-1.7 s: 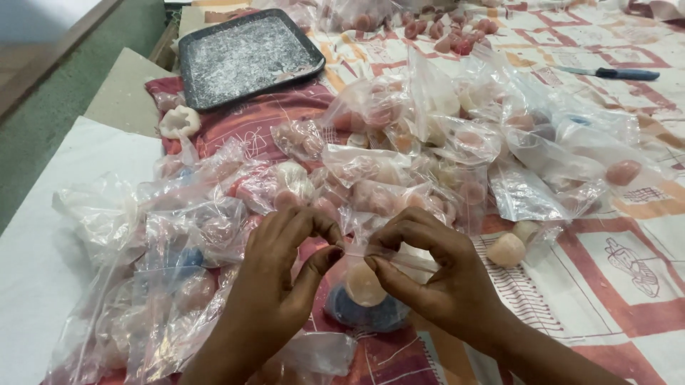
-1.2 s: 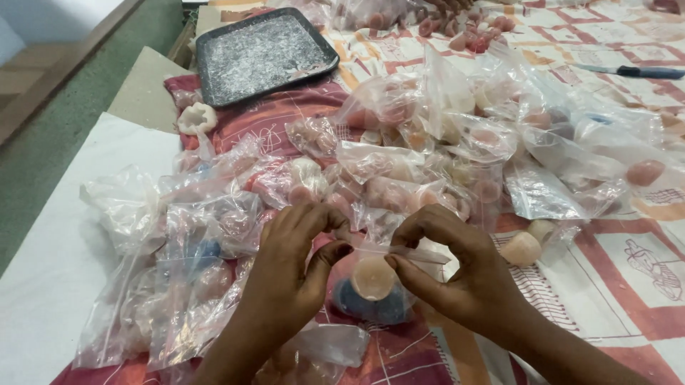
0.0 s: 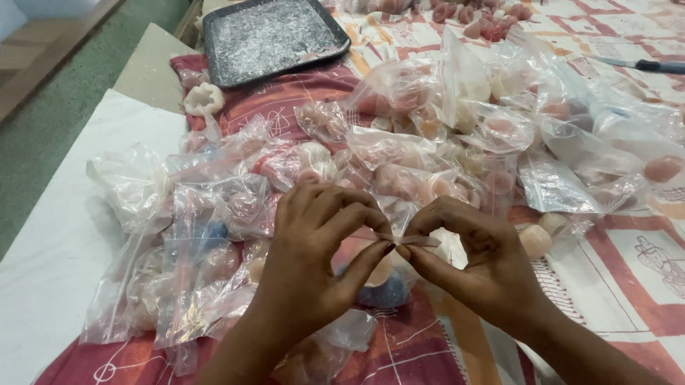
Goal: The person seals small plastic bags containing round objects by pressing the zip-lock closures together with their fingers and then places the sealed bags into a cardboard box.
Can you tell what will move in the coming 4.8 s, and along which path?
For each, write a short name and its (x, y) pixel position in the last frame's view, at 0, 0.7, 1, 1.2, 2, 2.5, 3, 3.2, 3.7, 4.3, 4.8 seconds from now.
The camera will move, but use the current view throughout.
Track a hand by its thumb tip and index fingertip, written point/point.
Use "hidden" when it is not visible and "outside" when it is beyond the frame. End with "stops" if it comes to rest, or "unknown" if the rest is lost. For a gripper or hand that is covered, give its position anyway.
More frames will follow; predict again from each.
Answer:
left hand: (384, 250)/(377, 231) (383, 250)/(377, 231) (387, 245)/(378, 229) (378, 246)/(370, 220) (378, 248)/(373, 227) (369, 243)/(371, 221) (385, 254)/(379, 232) (386, 251)/(377, 234) (386, 249)/(378, 229) (387, 250)/(383, 227) (369, 239)/(361, 222)
right hand: (412, 257)/(409, 243) (417, 256)/(419, 245) (417, 259)/(430, 251) (419, 260)/(437, 251) (413, 255)/(418, 242) (411, 257)/(408, 240) (413, 253)/(407, 244) (412, 254)/(404, 243) (413, 252)/(404, 241) (412, 253)/(406, 244) (412, 249)/(410, 242)

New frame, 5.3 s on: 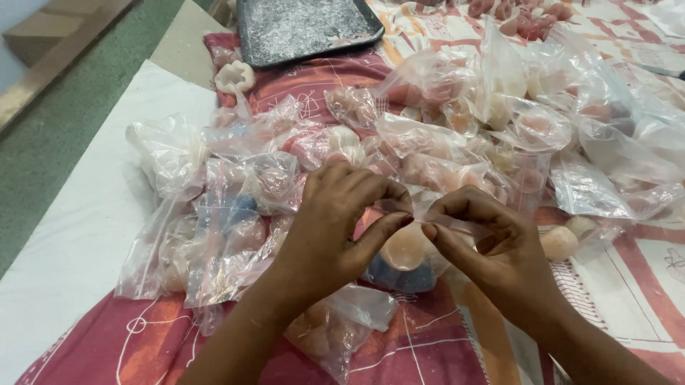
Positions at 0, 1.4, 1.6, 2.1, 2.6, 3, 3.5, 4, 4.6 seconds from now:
zip bag with blue and peach round pieces: (404, 255) (417, 262) (418, 263) (413, 263) (417, 268) (413, 265) (418, 264) (416, 263) (406, 258)
left hand: (404, 222)/(393, 202) (406, 235)/(399, 225) (407, 237)/(401, 225) (406, 236)/(395, 220) (412, 248)/(399, 228) (405, 241)/(391, 223) (410, 242)/(401, 220) (405, 245)/(405, 225) (399, 239)/(395, 220)
right hand: (431, 234)/(429, 223) (440, 240)/(440, 234) (437, 244)/(435, 236) (433, 249)/(432, 237) (434, 251)/(435, 240) (432, 248)/(431, 240) (434, 248)/(434, 242) (432, 248)/(432, 241) (441, 241)/(438, 228)

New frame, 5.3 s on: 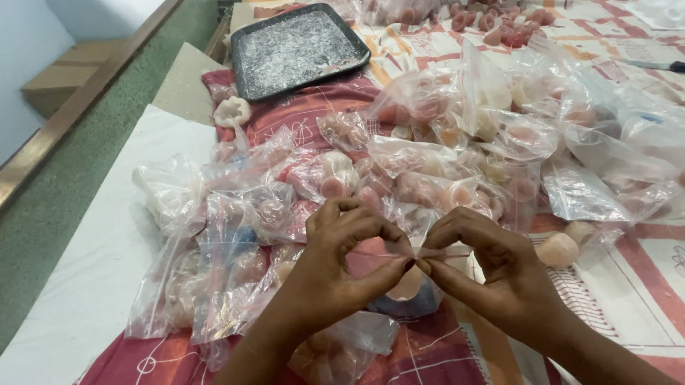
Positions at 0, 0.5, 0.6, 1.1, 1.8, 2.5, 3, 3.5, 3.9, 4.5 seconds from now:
zip bag with blue and peach round pieces: (406, 286) (402, 280) (402, 280) (399, 278) (403, 283) (402, 284) (393, 275) (395, 277) (390, 278) (386, 270)
left hand: (401, 273)/(398, 247) (399, 268)/(394, 245) (400, 270)/(395, 246) (398, 268)/(394, 247) (406, 271)/(403, 251) (407, 266)/(391, 249) (401, 254)/(386, 228) (402, 262)/(392, 246) (399, 253)/(383, 221) (385, 235)/(378, 223)
right hand: (427, 269)/(428, 260) (431, 262)/(426, 257) (430, 266)/(425, 258) (438, 261)/(437, 258) (432, 267)/(426, 256) (434, 257)/(430, 256) (455, 231)/(484, 156) (455, 223)/(513, 139) (451, 224)/(497, 142) (451, 221)/(493, 141)

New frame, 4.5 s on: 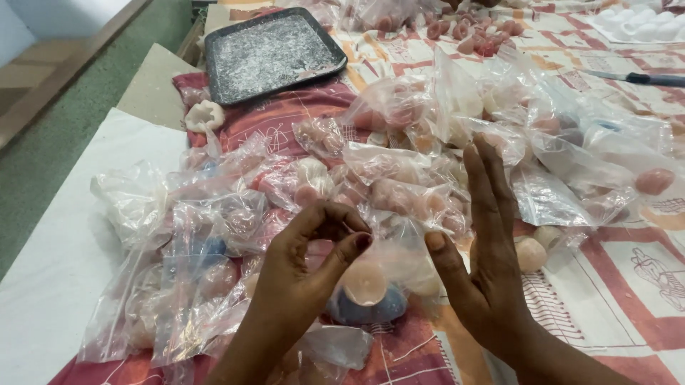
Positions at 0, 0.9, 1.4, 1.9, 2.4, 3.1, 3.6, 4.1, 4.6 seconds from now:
left hand: (367, 247)/(361, 234) (371, 250)/(359, 217) (378, 270)/(375, 225) (355, 265)/(347, 234) (346, 261)/(342, 221) (351, 270)/(340, 253) (346, 264)/(333, 256) (345, 256)/(334, 245) (363, 262)/(354, 236)
right hand: (434, 233)/(474, 153) (401, 265)/(400, 246) (400, 274)/(399, 256) (407, 267)/(415, 255) (407, 268)/(421, 250) (402, 282)/(417, 276) (403, 283)/(411, 275) (403, 282)/(412, 273) (405, 284)/(403, 273)

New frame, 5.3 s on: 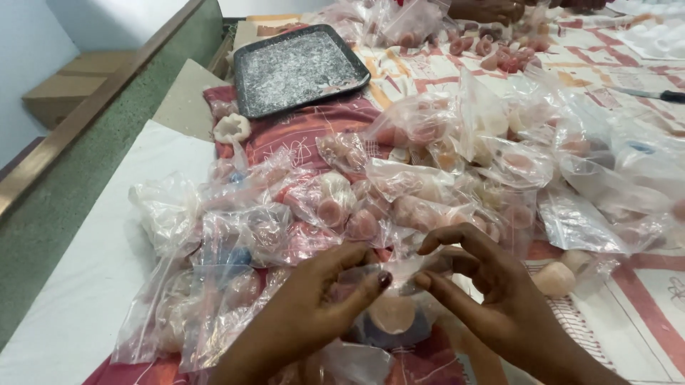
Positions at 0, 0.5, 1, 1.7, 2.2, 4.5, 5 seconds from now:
zip bag with blue and peach round pieces: (393, 312) (412, 351) (424, 364) outside outside hidden hidden
left hand: (384, 282)/(382, 272) (401, 343)/(389, 312) (411, 379)/(404, 325) outside outside unknown
right hand: (425, 288)/(423, 258) (430, 323)/(414, 308) (466, 374)/(453, 342) outside outside (487, 351)/(497, 264) (484, 294)/(473, 235)

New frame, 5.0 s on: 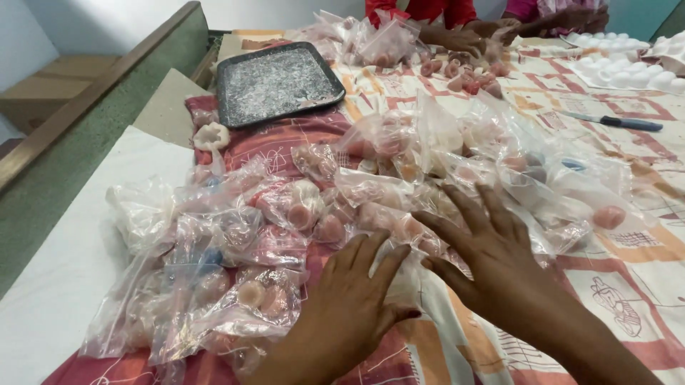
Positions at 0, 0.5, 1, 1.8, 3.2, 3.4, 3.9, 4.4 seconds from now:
zip bag with pink and white round pieces: (296, 206) (296, 206) (296, 206) (293, 203) (369, 317) (361, 316) stops
zip bag with cream round pieces: (398, 280) (357, 294) (326, 339) stops
left hand: (408, 311)/(397, 249) (362, 340)/(353, 277) (335, 266)/(325, 258) (272, 245)/(233, 180) (348, 274)/(350, 282) (349, 280)/(350, 277) (354, 289)/(353, 279) (355, 288)/(358, 279)
right hand: (426, 265)/(416, 214) (391, 260)/(395, 214) (388, 268)/(385, 240) (316, 220)/(301, 200) (384, 281)/(382, 281) (382, 283)/(376, 275) (383, 283)/(377, 277) (379, 288)/(372, 278)

